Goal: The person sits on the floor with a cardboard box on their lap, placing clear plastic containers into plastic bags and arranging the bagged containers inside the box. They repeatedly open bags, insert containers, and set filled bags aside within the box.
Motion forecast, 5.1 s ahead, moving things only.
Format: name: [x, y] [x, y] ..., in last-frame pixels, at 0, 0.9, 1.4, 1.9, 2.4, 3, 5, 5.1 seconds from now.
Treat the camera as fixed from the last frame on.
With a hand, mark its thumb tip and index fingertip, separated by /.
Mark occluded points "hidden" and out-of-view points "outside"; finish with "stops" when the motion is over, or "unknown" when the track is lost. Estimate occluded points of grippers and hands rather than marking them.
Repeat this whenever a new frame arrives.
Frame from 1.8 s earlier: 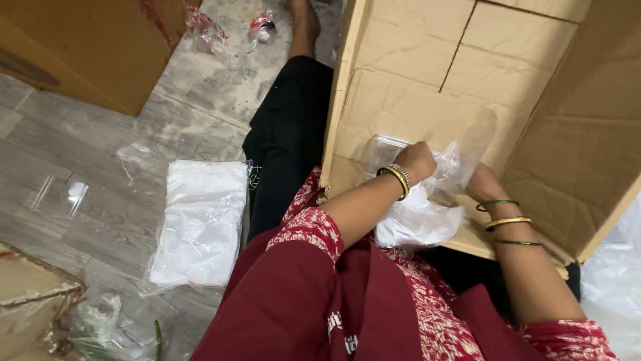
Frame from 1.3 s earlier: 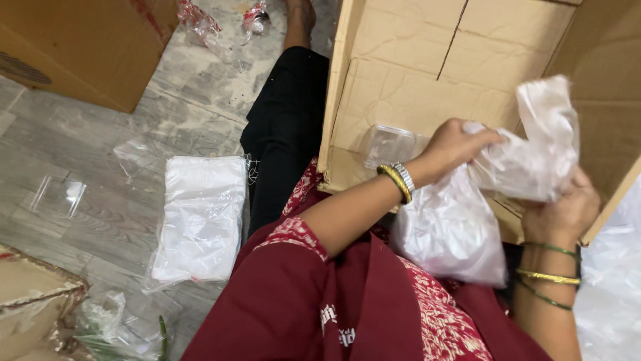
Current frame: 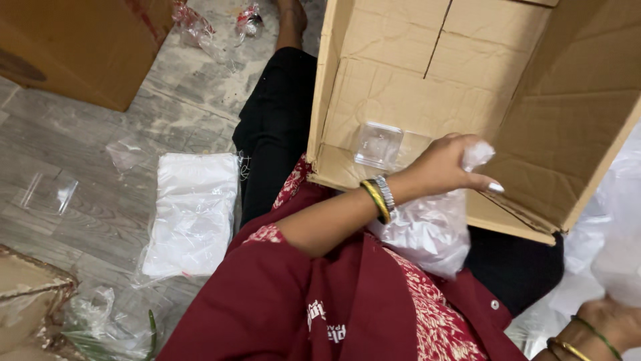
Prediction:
bunch of thin white plastic bags: [429, 226] [392, 185] [398, 184] [390, 194] [399, 182] [390, 168] [405, 194] [411, 196]
left hand: [491, 182]/[482, 156] [422, 125]/[416, 120] [411, 130]/[406, 115] [390, 141]/[384, 136] [392, 121]/[397, 125] [386, 106]/[379, 115] [415, 132]/[407, 119] [424, 140]/[416, 124]

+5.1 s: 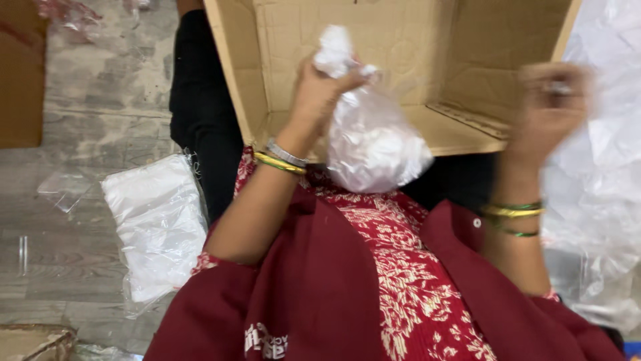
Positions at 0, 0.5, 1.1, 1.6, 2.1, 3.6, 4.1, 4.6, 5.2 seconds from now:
bunch of thin white plastic bags: [371, 138] [370, 127] [383, 132] [391, 133] [390, 113] [394, 172] [387, 122] [373, 122] [308, 156]
thin clear plastic bag: hidden hidden hidden hidden outside [513, 167] outside hidden hidden
left hand: [367, 75]/[354, 58] [373, 67]/[365, 63] [383, 68]/[383, 61] [402, 60]/[404, 63] [387, 41]/[385, 52] [452, 110]/[440, 109] [366, 30]/[391, 23] [364, 60]/[353, 45] [298, 115]/[291, 100]
right hand: [538, 81]/[545, 79] [420, 81]/[412, 75] [428, 72]/[426, 65] [433, 90]/[433, 83] [452, 31]/[451, 17] [521, 125]/[504, 120] outside outside [347, 154]/[341, 147]

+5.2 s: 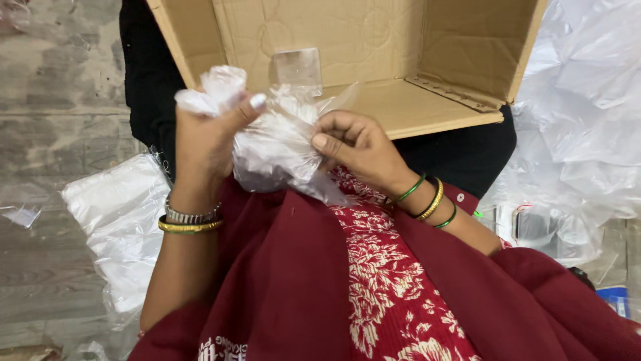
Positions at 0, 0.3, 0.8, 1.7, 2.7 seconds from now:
bunch of thin white plastic bags: [278, 145] [301, 139] [342, 113] [323, 92] [142, 118]
clear plastic container: [297, 70] [297, 70] [313, 54] [354, 11] hidden
thin clear plastic bag: hidden hidden [359, 7] outside outside
left hand: [261, 103]/[252, 86] [279, 99]/[270, 77] [279, 13]/[284, 23] outside/[303, 1] [83, 49]/[71, 57]
right hand: [319, 140]/[313, 132] [343, 91]/[350, 83] outside outside outside

